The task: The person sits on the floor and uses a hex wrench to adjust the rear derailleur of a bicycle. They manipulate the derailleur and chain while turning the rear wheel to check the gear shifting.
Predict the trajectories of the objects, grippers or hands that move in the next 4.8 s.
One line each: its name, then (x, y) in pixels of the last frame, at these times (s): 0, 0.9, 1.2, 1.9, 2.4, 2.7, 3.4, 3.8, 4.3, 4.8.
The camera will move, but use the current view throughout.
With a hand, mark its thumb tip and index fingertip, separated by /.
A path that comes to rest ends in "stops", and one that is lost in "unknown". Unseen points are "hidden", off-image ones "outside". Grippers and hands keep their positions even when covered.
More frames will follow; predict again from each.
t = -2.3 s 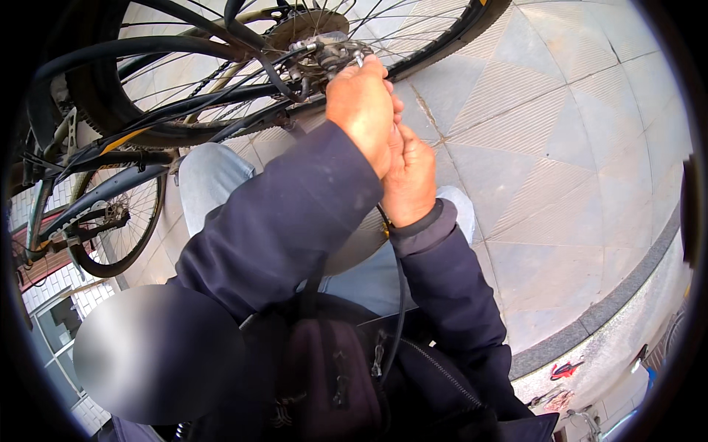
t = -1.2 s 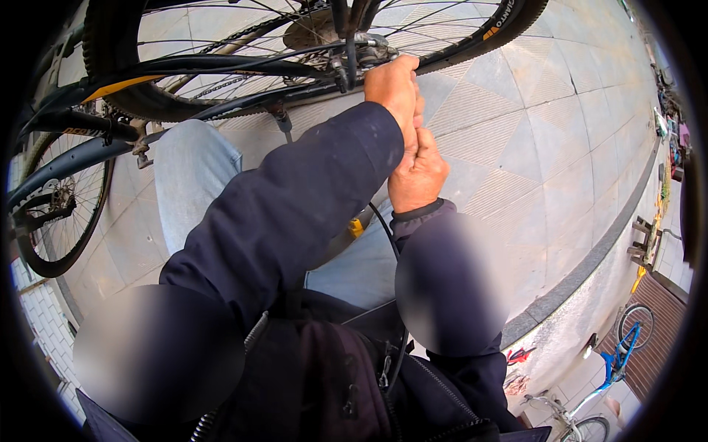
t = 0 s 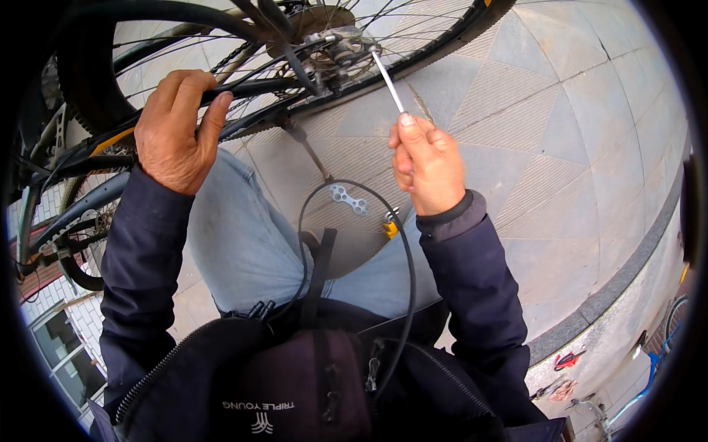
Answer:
silver L-shaped hex wrench: (399, 106) (379, 144) (373, 125) (369, 121) (383, 112) (376, 118) (372, 118) (372, 118) (377, 117) (357, 136)
right hand: (407, 115)/(394, 147) (384, 162)/(380, 157) (380, 138)/(362, 139) (376, 132)/(357, 142) (395, 126)/(371, 139) (386, 129)/(366, 142) (380, 132)/(360, 143) (380, 129)/(361, 143) (384, 127)/(363, 140) (367, 145)/(350, 160)

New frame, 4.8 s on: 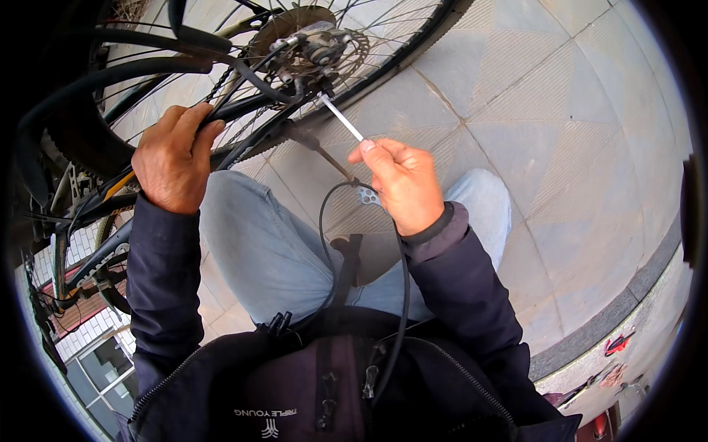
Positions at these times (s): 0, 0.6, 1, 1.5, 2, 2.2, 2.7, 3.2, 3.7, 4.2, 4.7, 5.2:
silver L-shaped hex wrench: (357, 136) (362, 123) (363, 119) (358, 118) (371, 111) (366, 115) (385, 123) (378, 117) (385, 113) (386, 125) (380, 119) (390, 120)
left hand: (215, 124)/(206, 109) (215, 125)/(207, 109) (215, 124)/(207, 108) (217, 122)/(208, 109) (221, 123)/(213, 110) (224, 119)/(215, 105) (225, 123)/(219, 100) (358, 75)/(377, 87) (361, 96)/(379, 107) (421, 193)/(393, 180) (360, 78)/(376, 95) (379, 61)/(381, 77)
right hand: (369, 143)/(356, 162) (369, 131)/(355, 147) (373, 127)/(358, 145) (365, 124)/(354, 144) (378, 119)/(366, 138) (369, 119)/(357, 137) (409, 124)/(391, 145) (402, 126)/(389, 148) (404, 121)/(380, 128) (386, 110)/(374, 122) (400, 123)/(393, 149) (399, 132)/(384, 146)

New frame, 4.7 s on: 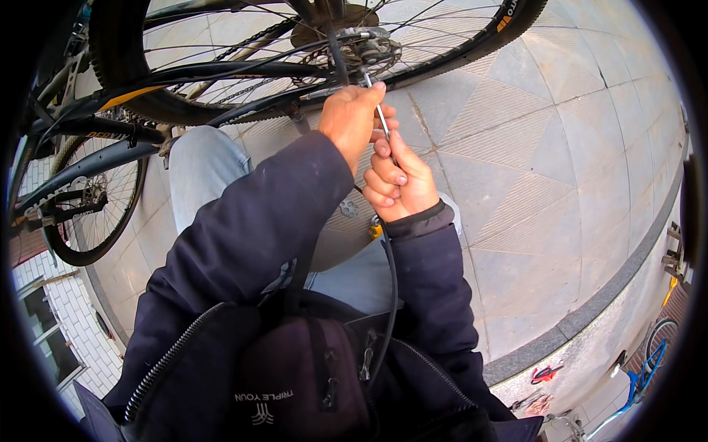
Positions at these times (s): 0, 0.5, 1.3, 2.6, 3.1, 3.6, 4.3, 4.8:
left hand: (380, 84)/(384, 102) (397, 75)/(389, 88) (389, 191)/(373, 177) (397, 94)/(400, 112) (400, 93)/(398, 113) (401, 99)/(396, 114) (398, 97)/(389, 115) (396, 94)/(394, 113)
right hand: (399, 132)/(388, 151) (394, 139)/(377, 147) (415, 129)/(398, 138) (399, 153)/(399, 192) (379, 157)/(372, 182) (374, 169)/(368, 187) (374, 177)/(366, 190) (372, 171)/(365, 182)

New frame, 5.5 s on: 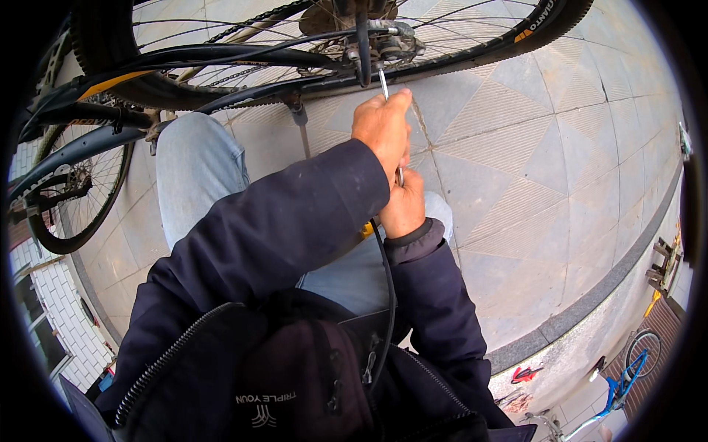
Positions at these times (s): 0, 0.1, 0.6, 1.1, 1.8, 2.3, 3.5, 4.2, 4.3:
left hand: (402, 92)/(403, 113) (403, 92)/(403, 113) (405, 86)/(397, 114) (402, 84)/(395, 116) (390, 98)/(392, 127) (409, 166)/(398, 168) (376, 209)/(367, 191) (368, 201)/(341, 203) (366, 201)/(336, 203)
right hand: (379, 158)/(366, 171) (384, 153)/(365, 169) (381, 155)/(380, 170) (386, 174)/(378, 169) (401, 154)/(390, 196) (395, 152)/(373, 166) (394, 127)/(372, 138) (405, 151)/(373, 145) (405, 155)/(373, 148)

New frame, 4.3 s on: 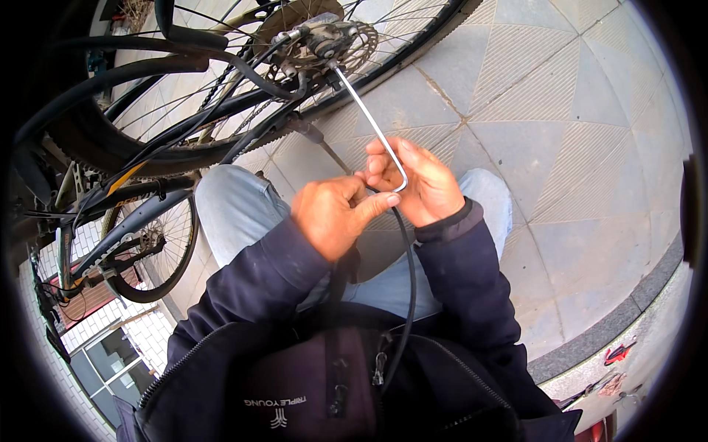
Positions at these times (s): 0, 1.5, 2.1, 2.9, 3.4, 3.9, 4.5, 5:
left hand: (386, 202)/(359, 212) (377, 184)/(369, 168) (375, 182)/(376, 172) (384, 183)/(380, 166) (389, 181)/(387, 164) (397, 188)/(393, 169) (386, 174)/(381, 166) (397, 169)/(395, 163)
right hand: (406, 143)/(371, 147) (398, 176)/(373, 186) (391, 174)/(372, 192) (392, 164)/(394, 187) (401, 163)/(407, 184) (399, 164)/(396, 184) (404, 165)/(406, 179) (410, 162)/(420, 176)

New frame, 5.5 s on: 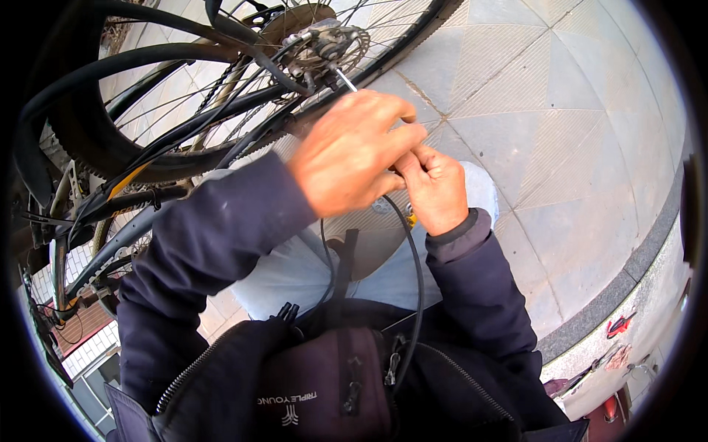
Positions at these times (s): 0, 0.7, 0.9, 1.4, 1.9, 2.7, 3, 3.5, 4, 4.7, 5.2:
silver L-shaped hex wrench: (375, 115) (373, 114) (375, 113) (375, 111) (371, 109) (378, 131) (373, 120) (395, 100) (421, 93) (385, 79) (388, 71)
left hand: (394, 175)/(417, 138) (174, 176)/(152, 142) (169, 178)/(151, 142) (168, 153)/(150, 154) (175, 145)/(154, 148) (172, 148)/(150, 153) (173, 149)/(152, 153) stops
right hand: (396, 153)/(392, 164) (390, 121)/(371, 136) (389, 119)/(371, 134) (381, 116)/(371, 133) (381, 115)/(370, 131) (389, 142)/(371, 150) (380, 126)/(363, 134) (406, 109)/(388, 122) (423, 84)/(407, 89) (397, 65)/(387, 73) (394, 61)/(387, 69)

